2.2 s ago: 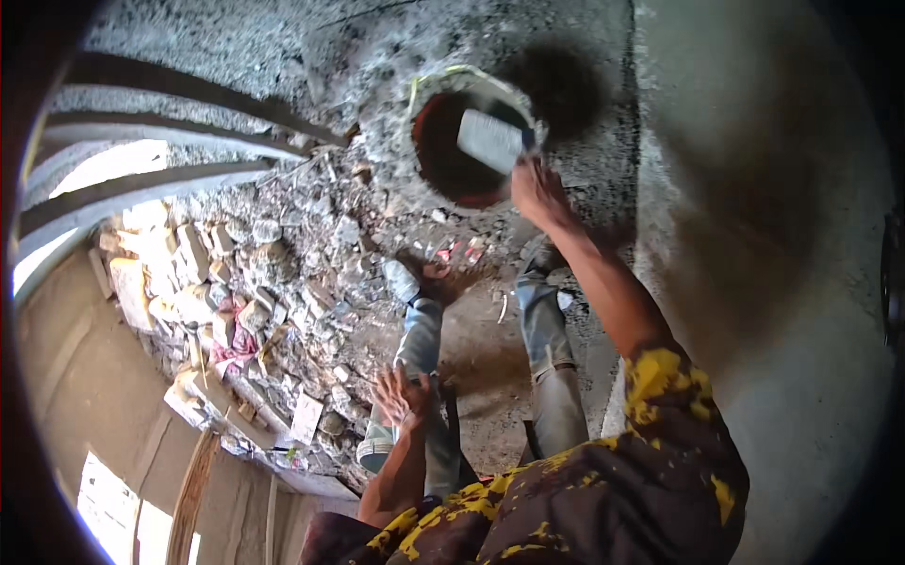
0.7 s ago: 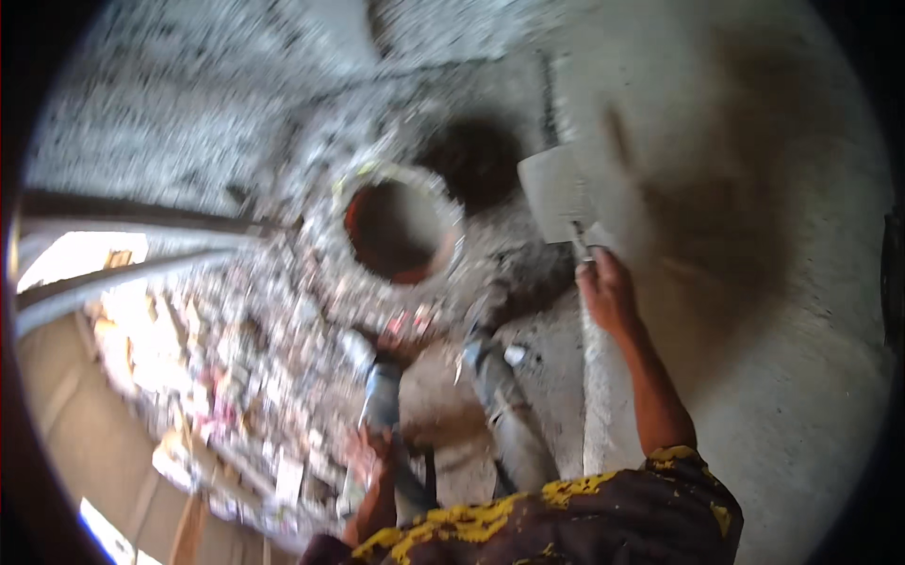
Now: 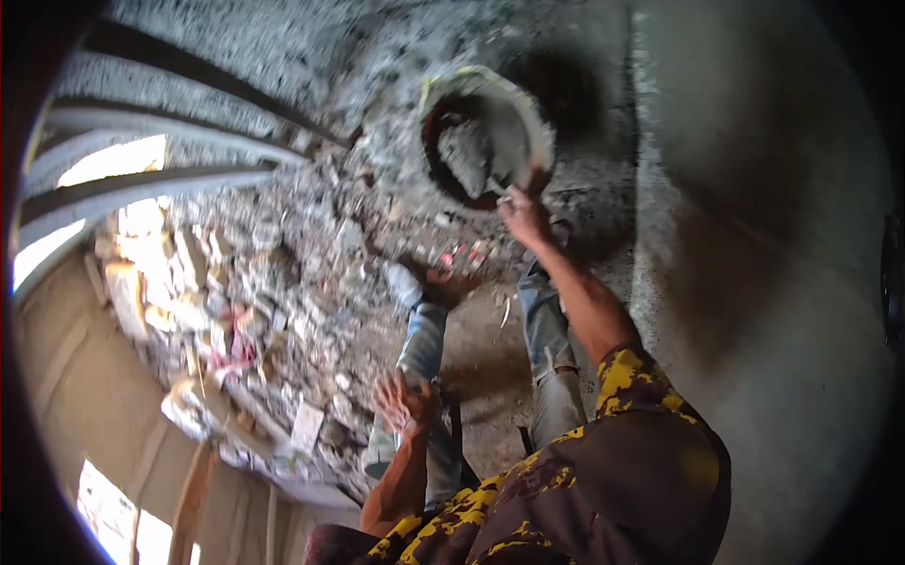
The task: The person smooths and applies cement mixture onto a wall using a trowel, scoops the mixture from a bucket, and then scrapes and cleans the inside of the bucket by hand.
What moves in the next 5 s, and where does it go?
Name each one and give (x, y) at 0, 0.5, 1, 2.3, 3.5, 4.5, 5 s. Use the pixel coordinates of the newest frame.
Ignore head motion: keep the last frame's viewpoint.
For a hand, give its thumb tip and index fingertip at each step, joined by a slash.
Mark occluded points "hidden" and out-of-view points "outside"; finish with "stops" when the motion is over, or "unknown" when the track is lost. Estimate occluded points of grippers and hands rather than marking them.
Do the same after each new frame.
metal trowel with wooden handle: (468, 158) (363, 251) (642, 152) (538, 248) (456, 163) (526, 176) (455, 161)
right hand: (498, 202)/(507, 195) (483, 261)/(482, 276) (660, 222)/(665, 217) (572, 231)/(562, 250) (488, 209)/(496, 203) (560, 219)/(565, 206) (486, 205)/(496, 196)

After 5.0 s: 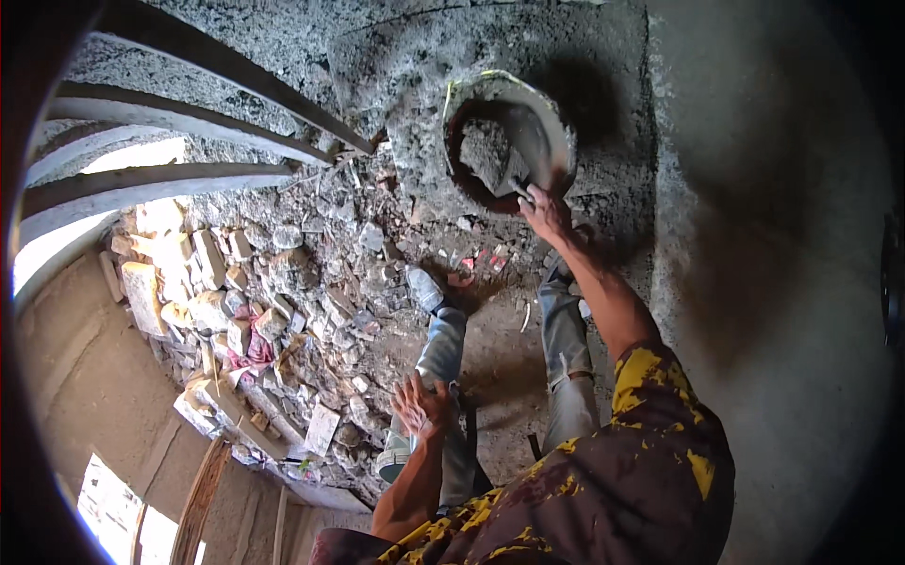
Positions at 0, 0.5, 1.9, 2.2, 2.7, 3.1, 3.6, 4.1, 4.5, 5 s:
metal trowel with wooden handle: (489, 155) (381, 242) (486, 167) (418, 288) (762, 226) (511, 139) (476, 172) (673, 315) (723, 214) (505, 157)
left hand: (438, 384)/(413, 373) (460, 370)/(436, 362) (442, 380)/(416, 368) (445, 367)/(421, 359) (453, 377)/(428, 369) (442, 385)/(417, 375) (424, 377)/(402, 362) (450, 374)/(426, 363) (464, 389)/(435, 374) (444, 399)/(418, 378)
right hand: (520, 201)/(530, 192) (502, 287)/(475, 278) (514, 217)/(520, 202) (519, 341)/(505, 325) (760, 291)/(760, 289) (515, 173)/(519, 169) (502, 222)/(507, 207) (699, 321)/(694, 305) (732, 291)/(735, 281) (509, 197)/(514, 199)

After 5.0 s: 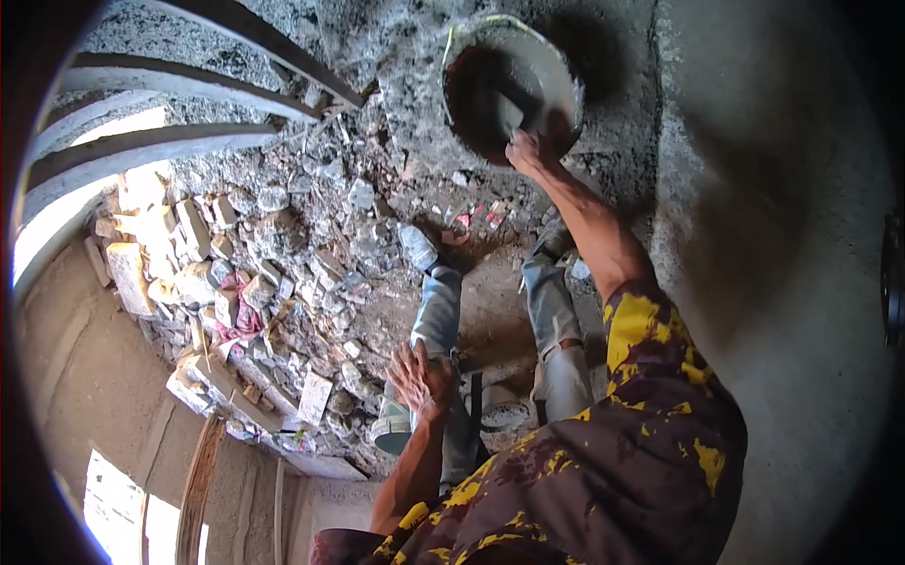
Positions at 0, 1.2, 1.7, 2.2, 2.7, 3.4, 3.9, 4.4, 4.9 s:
metal trowel with wooden handle: (509, 112) (811, 265) (522, 95) (491, 109) (842, 340) (530, 89) (506, 106) (603, 285) (705, 193)
left hand: (443, 363)/(416, 342) (461, 338)/(432, 321) (445, 352)/(418, 335) (444, 348)/(419, 331) (453, 333)/(426, 316) (452, 351)/(424, 333) (449, 346)/(420, 326) (457, 326)/(429, 310) (458, 336)/(426, 316)
right hand: (512, 152)/(518, 154) (799, 317)/(797, 317) (522, 128)/(527, 128) (515, 178)/(523, 164) (839, 346)/(836, 336) (541, 128)/(543, 129) (539, 157)/(545, 151) (687, 310)/(673, 295) (704, 262)/(707, 255)

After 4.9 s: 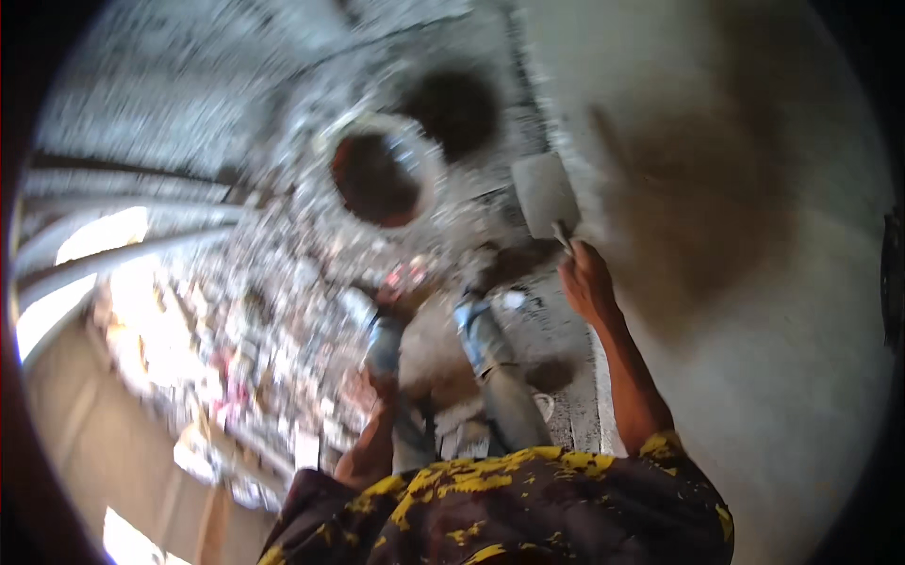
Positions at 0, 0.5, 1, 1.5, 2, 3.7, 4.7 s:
metal trowel with wooden handle: (546, 198) (388, 182) (347, 207) (731, 185) (589, 345) (387, 113) (313, 151)
left hand: (391, 378)/(363, 366) (376, 394)/(352, 383) (384, 388)/(362, 378) (386, 372)/(367, 364) (344, 268)/(328, 261) (404, 255)/(400, 246) (405, 252)/(399, 244)
right hand: (562, 259)/(568, 251) (397, 214)/(401, 212) (381, 243)/(382, 228) (714, 208)/(704, 211) (594, 377)/(598, 378) (400, 148)/(408, 148) (334, 134)/(346, 125)

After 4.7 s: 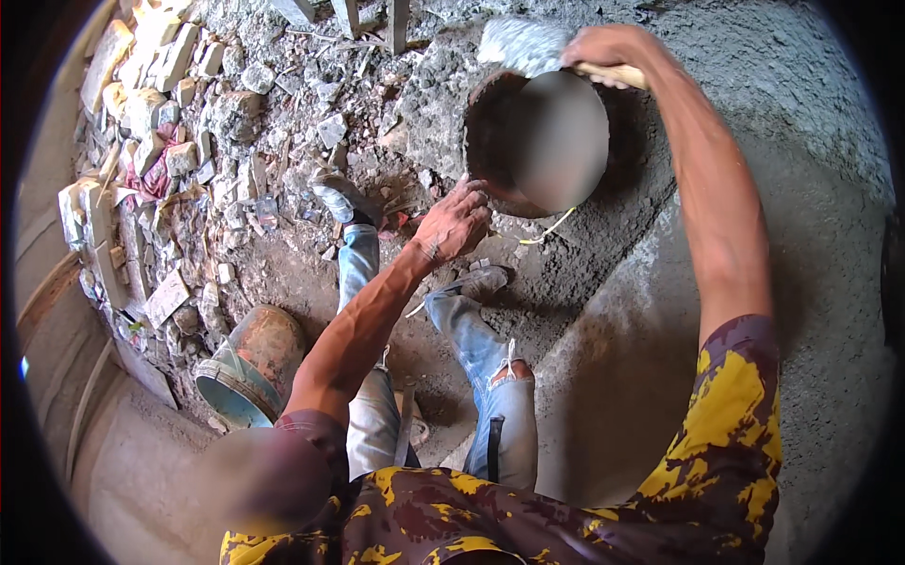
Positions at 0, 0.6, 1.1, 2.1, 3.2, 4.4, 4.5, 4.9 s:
metal trowel with wooden handle: (529, 47) (557, 128) (598, 162) (496, 217) hidden (399, 485) (285, 476) (285, 476)
cement-crusted red bucket: (534, 143) (540, 143) (552, 141) (525, 151) (503, 213) (395, 417) (388, 424) (358, 406)
small clear plastic cup: hidden hidden hidden hidden hidden (260, 437) (260, 437) (259, 347)
left hand: (482, 226)/(487, 214) (491, 225)/(503, 214) (505, 199)/(515, 190) (480, 116)/(472, 117) (359, 203)/(374, 166) (345, 457)/(389, 430) (358, 469)/(396, 444) (352, 457)/(381, 439)
right hand: (567, 61)/(588, 72) (615, 193)/(623, 176) (645, 208)/(652, 193) (467, 250)/(458, 257) (558, 248)/(554, 254) (349, 494)/(353, 487) (313, 493)/(316, 488) (250, 356)/(248, 347)

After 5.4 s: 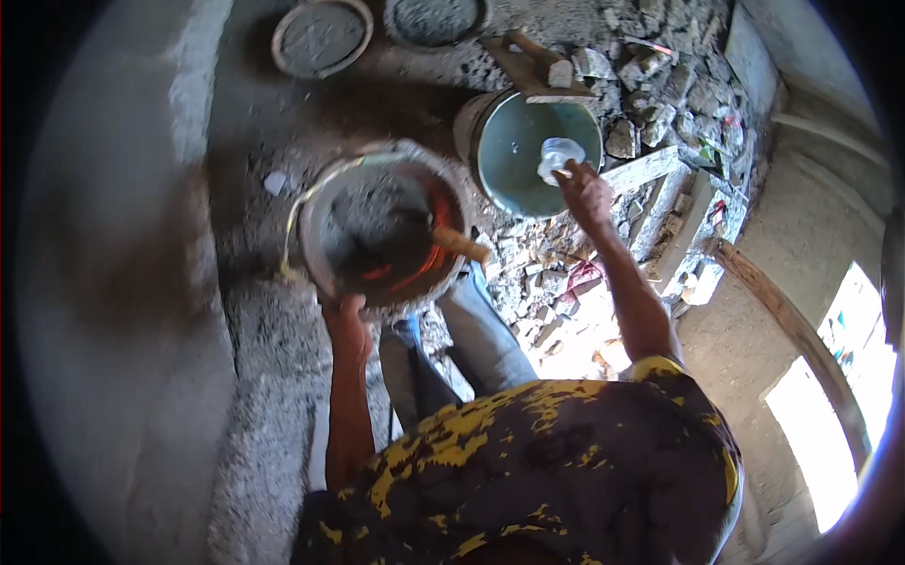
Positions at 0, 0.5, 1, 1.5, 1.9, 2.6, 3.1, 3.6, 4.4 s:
cement-crusted red bucket: (382, 230) (410, 225) (387, 246) (335, 321) (304, 365) (277, 441) (257, 431) (235, 440) (313, 450)
small clear plastic cup: (560, 158) (483, 240) (583, 177) hidden hidden hidden hidden hidden hidden
left hand: (361, 296)/(348, 273) (383, 291)/(371, 277) (374, 312)/(380, 311) (359, 360)/(334, 352) (338, 389)/(329, 380) (312, 454)/(310, 449) (287, 451)/(291, 446) (268, 454)/(268, 447) (343, 457)/(341, 449)
right hand: (556, 173)/(566, 168) (507, 270)/(503, 257) (581, 200)/(583, 174) (383, 271)/(373, 247) (266, 362)/(254, 349) (251, 405)/(249, 402) (265, 384)/(269, 380) (226, 422)/(224, 417) (275, 401)/(275, 400)

